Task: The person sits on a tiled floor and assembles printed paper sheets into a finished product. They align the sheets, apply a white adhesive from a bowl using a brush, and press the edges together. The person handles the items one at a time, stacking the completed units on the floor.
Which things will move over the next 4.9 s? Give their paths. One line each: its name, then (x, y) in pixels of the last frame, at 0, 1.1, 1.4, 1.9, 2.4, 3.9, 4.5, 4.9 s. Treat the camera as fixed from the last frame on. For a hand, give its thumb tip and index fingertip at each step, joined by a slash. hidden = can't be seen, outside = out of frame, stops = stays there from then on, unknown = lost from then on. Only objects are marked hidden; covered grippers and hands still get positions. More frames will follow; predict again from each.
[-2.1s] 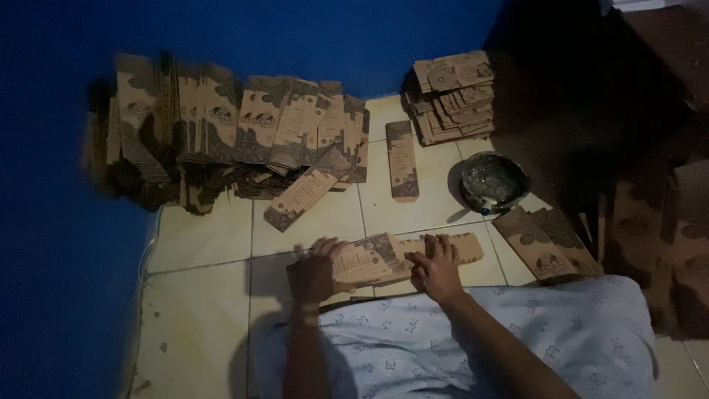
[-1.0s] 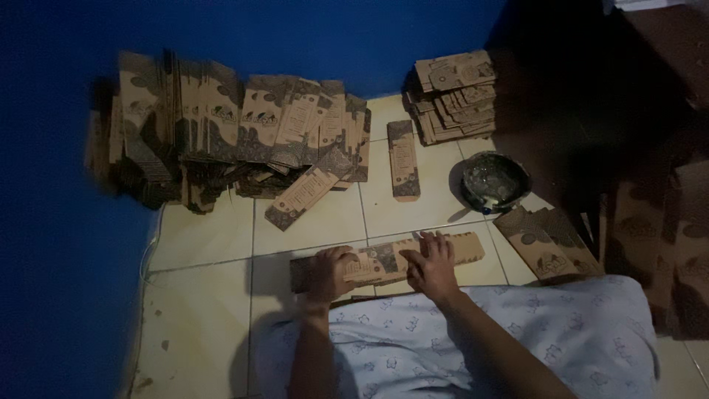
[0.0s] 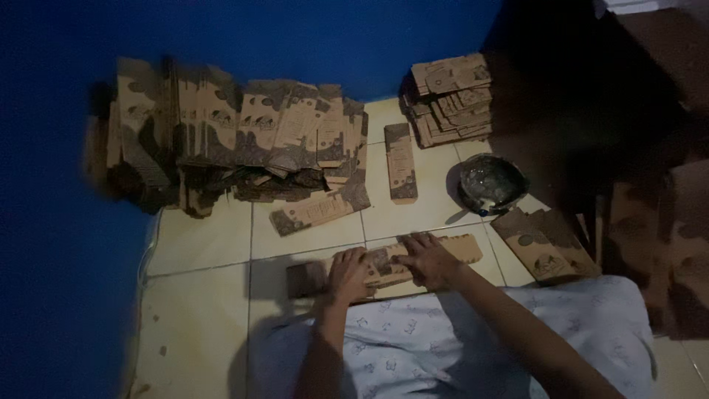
glue brush with blue-tipped handle: (484, 207) (484, 207) (489, 208) (500, 190) (508, 196) (430, 261) (444, 270) (474, 258)
left hand: (373, 291)/(370, 255) (384, 277)/(370, 258) (379, 276)/(367, 261) (380, 279)/(365, 260) (381, 278)/(367, 253) (385, 277)/(371, 252) stops
right hand: (415, 280)/(393, 257) (474, 230)/(498, 221) (484, 212)/(485, 202) (508, 192)/(511, 190) (511, 200)/(510, 194) (431, 263)/(431, 257) (445, 274)/(446, 270) (475, 254)/(477, 253)

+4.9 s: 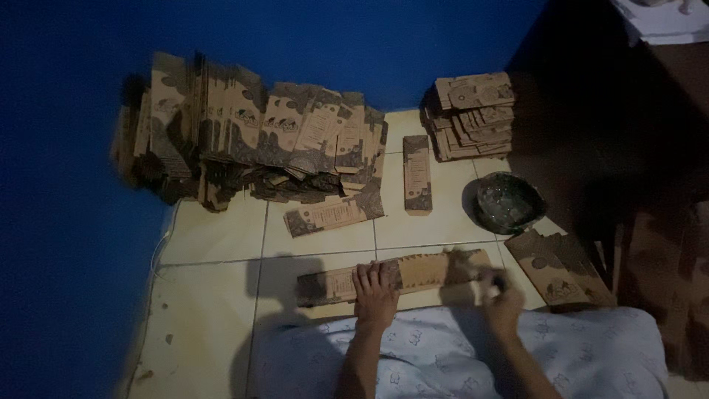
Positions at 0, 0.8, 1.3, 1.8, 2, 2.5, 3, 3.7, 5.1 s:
glue brush with blue-tipped handle: (485, 277) (520, 216) (469, 285) (469, 281) (455, 280) (460, 277) (434, 292) (471, 279) (476, 286)
right hand: (487, 273)/(489, 272) (525, 210)/(531, 206) (474, 283)/(475, 280) (469, 285)/(470, 279) (454, 281)/(455, 278) (458, 279)/(458, 277) (436, 295)/(435, 290) (461, 288)/(467, 282) (470, 297)/(475, 289)

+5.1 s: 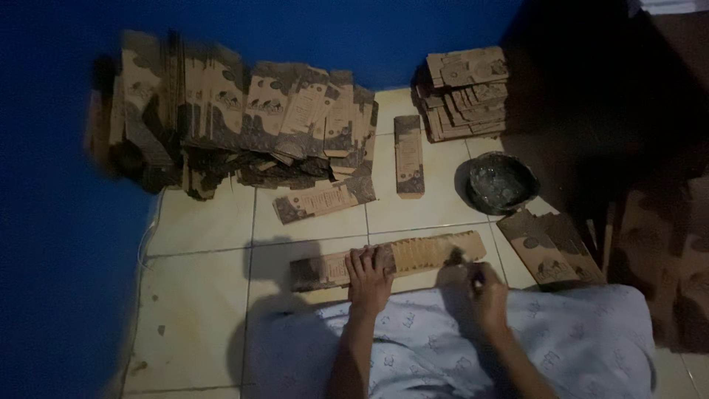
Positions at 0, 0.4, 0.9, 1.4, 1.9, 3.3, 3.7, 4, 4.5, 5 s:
glue brush with blue-tipped handle: (470, 269) (461, 264) (473, 263) (479, 258) (468, 254) (496, 257) (499, 254) (507, 264) (491, 273) (463, 277)
right hand: (464, 280)/(469, 273) (457, 272)/(460, 268) (465, 277)/(468, 265) (474, 275)/(477, 264) (478, 270)/(474, 259) (499, 264)/(502, 253) (500, 255)/(502, 253) (510, 268)/(510, 264) (493, 277)/(489, 268) (470, 285)/(465, 275)

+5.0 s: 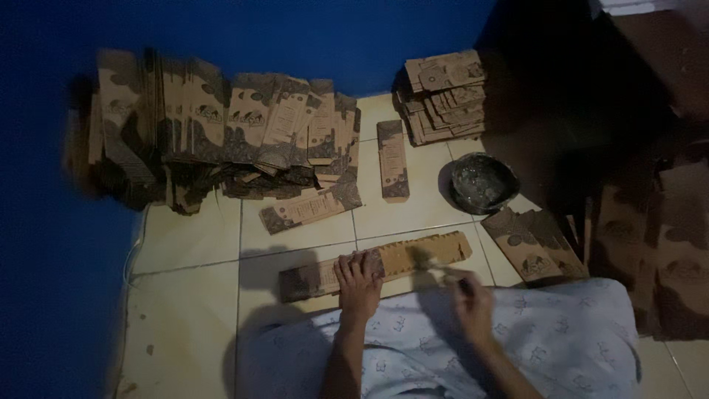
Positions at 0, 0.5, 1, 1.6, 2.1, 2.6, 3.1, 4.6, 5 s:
fanned stack of brown printed paper sleeves: (376, 264) (375, 263) (375, 264) (377, 264) (369, 264) (358, 248) (360, 231) stops
glue brush with blue-tipped handle: (451, 276) (467, 267) (477, 248) (454, 269) (481, 208) stops
brown printed paper sleeve: hidden hidden hidden hidden hidden hidden (361, 259) (380, 276) (396, 270)
left hand: (375, 275)/(364, 251) (375, 275)/(365, 251) (375, 274)/(364, 251) (375, 274)/(363, 253) (379, 291)/(355, 258) (371, 264)/(350, 239) (393, 262)/(383, 228) (419, 259)/(424, 239) (394, 253)/(391, 226)
right hand: (458, 283)/(452, 274) (462, 273)/(462, 269) (482, 258)/(483, 250) (456, 255)/(454, 255) (479, 244)/(486, 233) (404, 252)/(403, 240) (411, 255)/(410, 248) (425, 270)/(427, 257) (436, 264)/(438, 250)

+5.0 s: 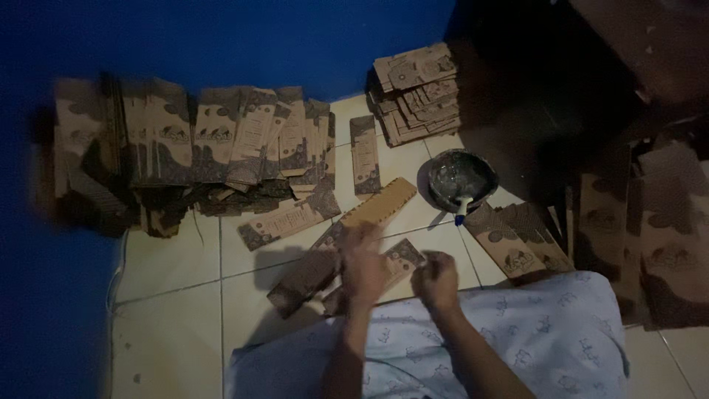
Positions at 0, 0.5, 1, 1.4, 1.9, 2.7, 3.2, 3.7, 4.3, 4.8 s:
brown printed paper sleeve: hidden (360, 261) (370, 276) (370, 281) (370, 280) hidden hidden hidden hidden hidden
brown printed paper sleeve: hidden hidden hidden hidden hidden (386, 270) (370, 281) (369, 282) (373, 282) (384, 276)
left hand: (379, 260)/(375, 232) (384, 265)/(367, 224) (410, 263)/(413, 231) (410, 263)/(415, 243) (406, 263)/(408, 245) (403, 282)/(401, 232) (413, 265)/(420, 241) (415, 268)/(417, 248) (396, 253)/(394, 242) (356, 260)/(338, 227)

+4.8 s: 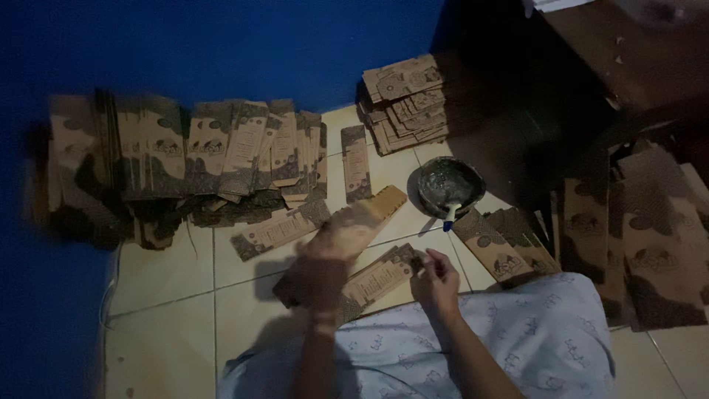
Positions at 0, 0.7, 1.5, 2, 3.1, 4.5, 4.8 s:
brown printed paper sleeve: hidden (363, 285) (365, 286) (381, 275) hidden hidden hidden
brown printed paper sleeve: hidden hidden hidden hidden (385, 267) (366, 285) (366, 284)
left hand: (349, 264)/(330, 231) (411, 269)/(415, 239) (410, 270)/(414, 250) (342, 247)/(326, 227) (399, 284)/(394, 243) (413, 272)/(416, 250) (412, 267)/(416, 248)
right hand: (425, 260)/(425, 253) (420, 270)/(426, 253) (412, 277)/(416, 267) (444, 268)/(448, 256) (420, 259)/(423, 253) (417, 273)/(432, 251) (416, 270)/(424, 251)

